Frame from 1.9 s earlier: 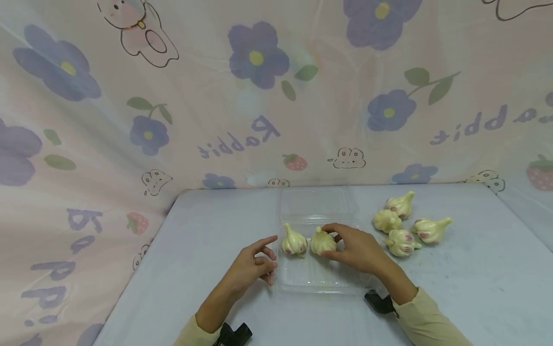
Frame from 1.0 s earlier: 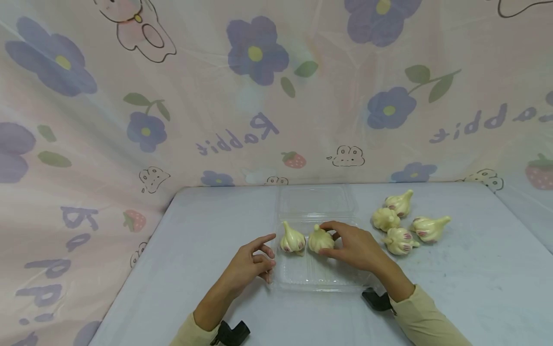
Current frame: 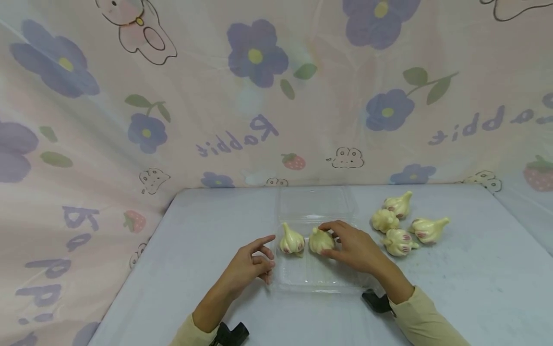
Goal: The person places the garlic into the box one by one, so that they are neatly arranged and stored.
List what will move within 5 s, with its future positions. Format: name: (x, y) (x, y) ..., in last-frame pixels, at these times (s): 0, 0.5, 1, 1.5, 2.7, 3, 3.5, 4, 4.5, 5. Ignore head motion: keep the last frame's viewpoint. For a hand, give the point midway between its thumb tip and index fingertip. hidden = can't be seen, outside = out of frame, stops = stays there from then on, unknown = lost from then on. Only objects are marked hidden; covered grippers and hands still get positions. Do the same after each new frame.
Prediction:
right hand: (324, 242) (323, 244) (325, 242) (325, 242) (330, 238) (331, 235) (334, 233) (346, 235) (373, 242) (399, 233)

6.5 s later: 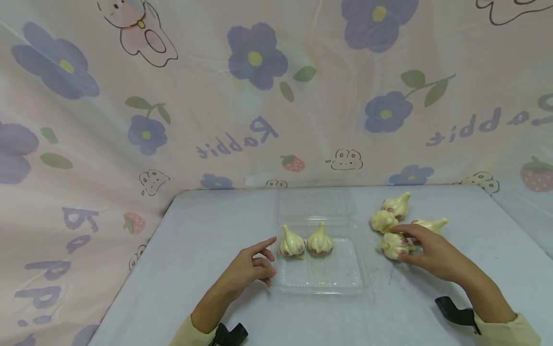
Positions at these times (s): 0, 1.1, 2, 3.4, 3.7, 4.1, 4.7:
garlic bulb: (395, 246) (394, 247) (395, 249) (400, 247) (408, 252) stops
right hand: (399, 246) (396, 246) (395, 249) (413, 237) (409, 240) (404, 247) (402, 255)

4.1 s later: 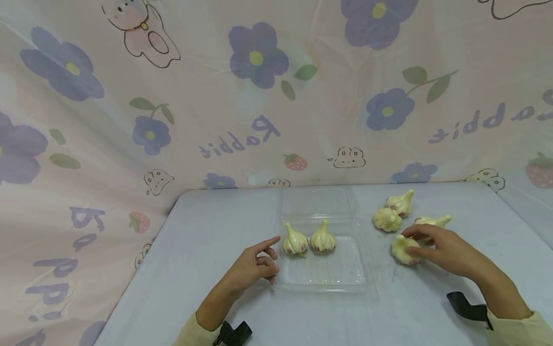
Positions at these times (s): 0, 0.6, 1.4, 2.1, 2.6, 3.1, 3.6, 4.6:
garlic bulb: (405, 249) (406, 250) (402, 243) (401, 236) (401, 234) (401, 233) (400, 233) (396, 235)

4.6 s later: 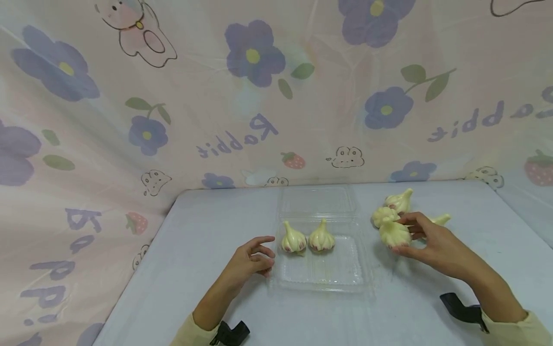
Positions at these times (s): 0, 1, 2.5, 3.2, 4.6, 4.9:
garlic bulb: (395, 235) (370, 232) (348, 239) stops
right hand: (402, 235) (372, 232) (351, 240) (349, 242) (378, 226) (389, 220)

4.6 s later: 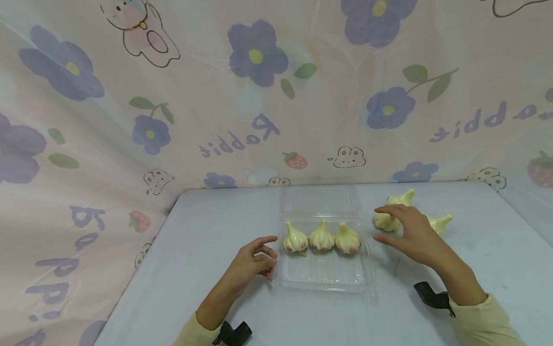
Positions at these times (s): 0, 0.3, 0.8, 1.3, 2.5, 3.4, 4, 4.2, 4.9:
right hand: (379, 226) (391, 220) (389, 225) (389, 229) (386, 232) (388, 231) (392, 223) (392, 221) (396, 218)

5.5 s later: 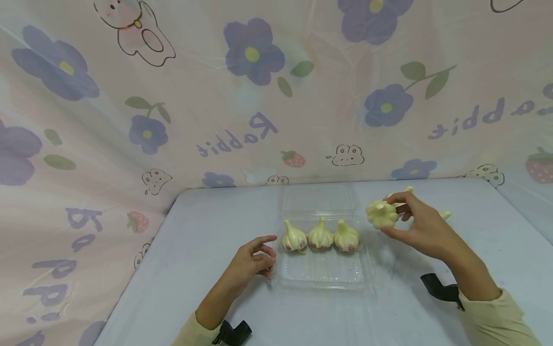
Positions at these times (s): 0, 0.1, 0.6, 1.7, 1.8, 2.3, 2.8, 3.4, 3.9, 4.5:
garlic bulb: (382, 214) (380, 215) (368, 219) (335, 236) (334, 236) (320, 239) (310, 250) (300, 260) (299, 265) (298, 267)
right hand: (389, 217) (387, 218) (372, 221) (336, 236) (335, 236) (322, 240) (312, 251) (301, 261) (300, 265) (303, 266)

